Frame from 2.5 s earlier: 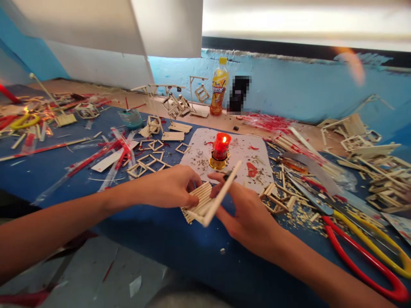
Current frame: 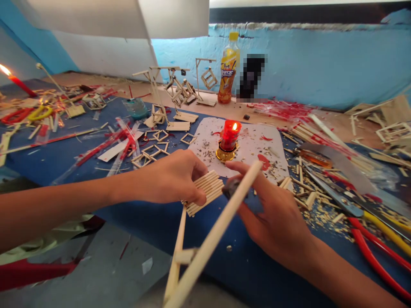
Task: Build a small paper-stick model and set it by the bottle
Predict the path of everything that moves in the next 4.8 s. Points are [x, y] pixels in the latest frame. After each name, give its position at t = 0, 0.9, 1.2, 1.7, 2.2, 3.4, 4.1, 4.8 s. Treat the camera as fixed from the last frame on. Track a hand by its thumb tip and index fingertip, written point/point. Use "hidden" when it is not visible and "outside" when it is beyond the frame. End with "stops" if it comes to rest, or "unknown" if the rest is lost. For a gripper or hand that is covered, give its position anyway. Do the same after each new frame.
wooden stick model with slatted base and long post: [203, 193] [227, 178] [230, 177] [231, 177] [231, 177] [231, 179] [226, 182] [223, 182]
left hand: [203, 201]/[202, 197] [220, 193]/[215, 190] [224, 193]/[218, 191] [224, 190]/[216, 192] [227, 189]/[221, 192] [226, 191]/[218, 192] [227, 191]/[216, 193] [233, 179]/[237, 185]
right hand: [234, 194]/[226, 168] [246, 188]/[248, 152] [248, 184]/[245, 156] [249, 183]/[251, 159] [249, 183]/[247, 158] [245, 184]/[241, 160] [238, 193]/[235, 165] [242, 183]/[238, 156]

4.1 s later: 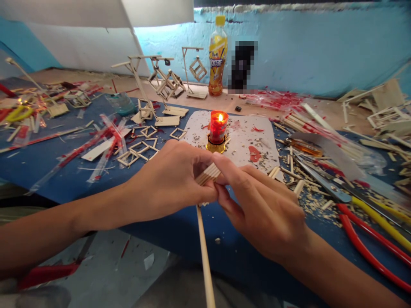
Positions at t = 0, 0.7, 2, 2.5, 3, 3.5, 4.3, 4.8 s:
wooden stick model with slatted base and long post: [209, 176] [206, 176] [218, 189] [227, 201] [222, 189] [207, 189] [209, 182] [206, 184]
left hand: [211, 185]/[200, 188] [216, 172]/[221, 179] [215, 224]/[231, 167] [225, 303]/[222, 182] [206, 231]/[229, 179] [214, 190]/[226, 181] [213, 191]/[214, 190] [213, 188]/[214, 191]
right hand: [222, 187]/[213, 157] [226, 176]/[216, 147] [234, 194]/[228, 149] unknown

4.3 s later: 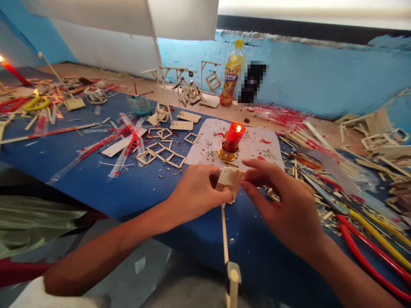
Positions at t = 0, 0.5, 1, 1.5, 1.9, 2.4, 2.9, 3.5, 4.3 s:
wooden stick model with slatted base and long post: [228, 184] [226, 186] [225, 183] stops
left hand: [230, 193]/[229, 192] [231, 190]/[232, 193] [223, 187]/[214, 179] [222, 193]/[229, 190] [221, 190]/[225, 193] [220, 190]/[223, 193] [223, 185]/[218, 165] [222, 187]/[225, 171] [225, 186]/[226, 185]
right hand: [246, 182]/[243, 163] [240, 185]/[235, 168] [232, 188]/[233, 169] [227, 191]/[228, 175] [228, 193]/[227, 180] [231, 190]/[227, 182] [231, 190]/[232, 174] [228, 188]/[234, 161] [232, 187]/[235, 165]

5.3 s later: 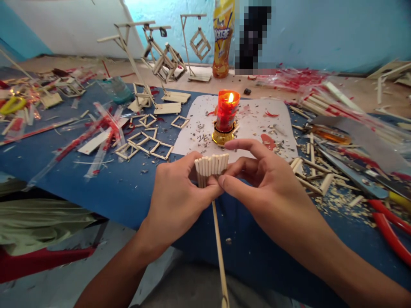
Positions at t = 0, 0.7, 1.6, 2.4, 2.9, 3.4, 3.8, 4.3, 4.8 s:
wooden stick model with slatted base and long post: [211, 170] [211, 171] [211, 172] [213, 175] [213, 177] [212, 181] [213, 185] [210, 187] [212, 188]
left hand: [210, 178]/[206, 181] [216, 179]/[209, 183] [217, 179]/[207, 183] [216, 182]/[212, 181] [215, 183]/[211, 181] [209, 196]/[220, 178] [211, 182]/[215, 185] [205, 174]/[209, 179] [211, 187]/[216, 186]
right hand: [220, 180]/[223, 149] [219, 180]/[216, 149] [216, 181]/[213, 151] [215, 181]/[216, 154] [214, 179]/[218, 154] [217, 183]/[213, 157] [216, 191]/[211, 163] [217, 177]/[212, 178] [213, 180]/[212, 176]

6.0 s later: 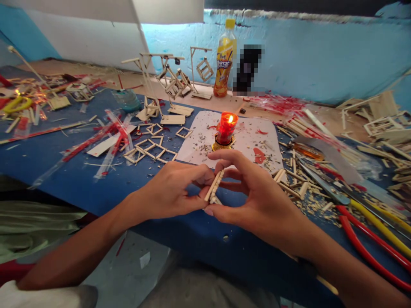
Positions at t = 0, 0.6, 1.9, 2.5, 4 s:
left hand: [207, 191]/[202, 195] [188, 182]/[190, 187] [198, 197]/[192, 191] [209, 186]/[212, 194] [206, 191]/[212, 192]
right hand: [210, 208]/[207, 161] [213, 200]/[208, 158] [286, 137]/[286, 138] [268, 143]/[263, 135] [279, 136]/[279, 119]

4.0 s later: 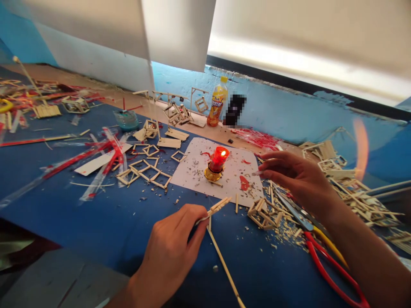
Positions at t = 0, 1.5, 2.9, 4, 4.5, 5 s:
wooden stick model with slatted base and long post: [211, 213] [221, 213] [222, 220] stops
short translucent glue stick: [256, 174] [232, 150] [232, 151] [231, 151] [252, 185] [244, 220]
left hand: [203, 218]/[208, 219] [212, 216]/[222, 213] [214, 222]/[225, 224] [212, 223]/[224, 228] stops
right hand: [262, 173]/[261, 159] [237, 150]/[235, 139] [238, 150]/[236, 144] [237, 153]/[233, 147] [258, 189]/[262, 177] [252, 218]/[253, 211]

